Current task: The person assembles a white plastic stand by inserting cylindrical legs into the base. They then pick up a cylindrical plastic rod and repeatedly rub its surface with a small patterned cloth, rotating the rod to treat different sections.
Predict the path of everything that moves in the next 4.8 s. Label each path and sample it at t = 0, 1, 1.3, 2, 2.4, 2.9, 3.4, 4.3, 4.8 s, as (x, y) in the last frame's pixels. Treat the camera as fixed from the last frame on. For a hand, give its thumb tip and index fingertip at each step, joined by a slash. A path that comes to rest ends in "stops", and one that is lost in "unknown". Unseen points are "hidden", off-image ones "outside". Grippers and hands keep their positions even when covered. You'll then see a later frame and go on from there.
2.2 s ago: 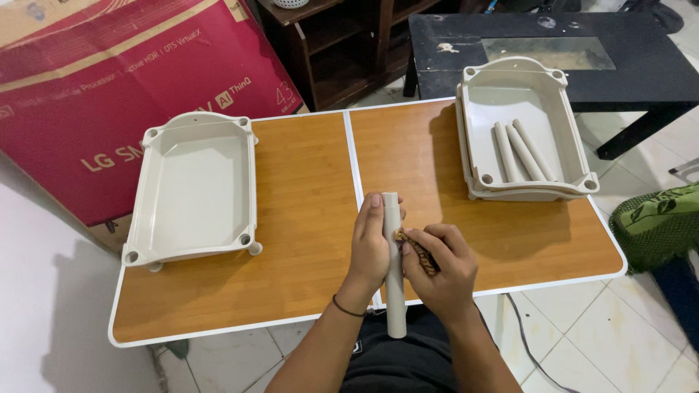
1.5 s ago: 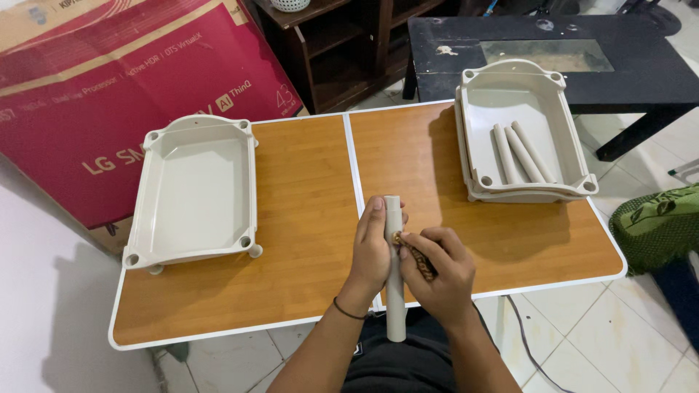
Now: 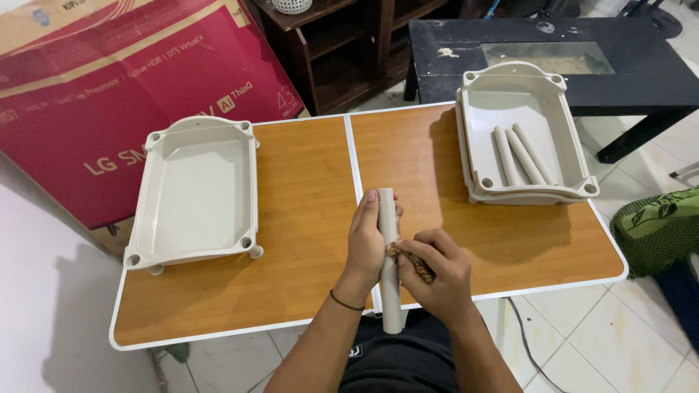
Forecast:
white plastic rod: (389, 262) (387, 262) (384, 254) (384, 244) (383, 241) (383, 240) (386, 241) (390, 224) (392, 225)
left hand: (367, 192)/(395, 199) (361, 193)/(387, 199) (358, 187)/(385, 192) (360, 177)/(388, 182) (358, 176)/(386, 181) (355, 176)/(382, 181) (358, 176)/(384, 181) (363, 160)/(390, 166) (365, 158)/(392, 164)
right hand: (400, 257)/(399, 243) (398, 259)/(397, 246) (391, 259)/(395, 247) (395, 258)/(404, 250) (392, 261)/(402, 256) (391, 261)/(405, 259) (393, 261)/(408, 260) (402, 256)/(417, 258) (402, 258)/(416, 259)

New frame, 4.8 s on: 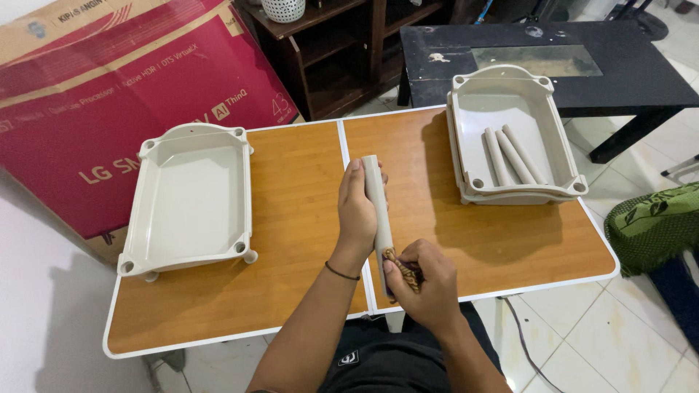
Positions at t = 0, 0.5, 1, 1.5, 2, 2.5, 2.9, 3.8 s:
white plastic rod: (381, 227) (384, 222) (381, 218) (373, 215) (364, 210) (363, 210) (363, 212) (355, 208)
small patterned cloth: (404, 271) (410, 269) (398, 268) (395, 263) (381, 263) stops
left hand: (353, 161)/(379, 167) (356, 155)/(384, 163) (355, 149)/(382, 155) (345, 147)/(372, 154) (341, 140)/(368, 147) (338, 139)/(367, 145) (339, 140)/(366, 146) (326, 137)/(352, 144)
right hand: (391, 260)/(405, 261) (393, 259)/(407, 260) (385, 257)/(400, 259) (381, 253)/(395, 258) (367, 253)/(380, 260) (365, 254)/(378, 257) stops

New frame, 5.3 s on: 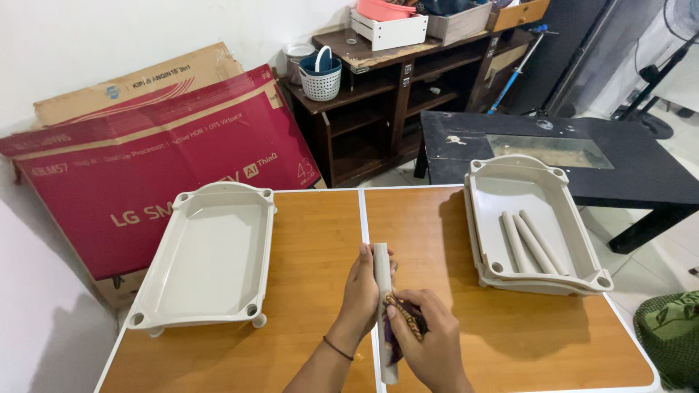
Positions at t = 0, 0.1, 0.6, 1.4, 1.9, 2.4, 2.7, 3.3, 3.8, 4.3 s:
white plastic rod: (384, 313) (383, 318) (382, 328) (378, 330) (373, 324) (374, 330) (374, 328) (374, 334) (370, 327) (376, 321)
small patterned cloth: (405, 319) (408, 309) (398, 294) (397, 298) (388, 299) (379, 288) (377, 284) (373, 287) (366, 297) (377, 294)
left hand: (360, 244)/(391, 254) (364, 248)/(393, 258) (367, 258)/(392, 272) (363, 260)/(388, 277) (357, 255)/(381, 266) (357, 260)/(380, 274) (357, 258)/(382, 274) (354, 260)/(383, 277) (347, 252)/(374, 268) (354, 248)/(379, 264)
right hand: (393, 310)/(400, 296) (395, 299)/(402, 287) (388, 279)/(390, 265) (386, 287)/(388, 271) (375, 300)/(382, 281) (380, 299)/(379, 286) (381, 295)/(380, 280) (381, 294)/(373, 281) (377, 305)/(366, 292) (386, 300)/(379, 290)

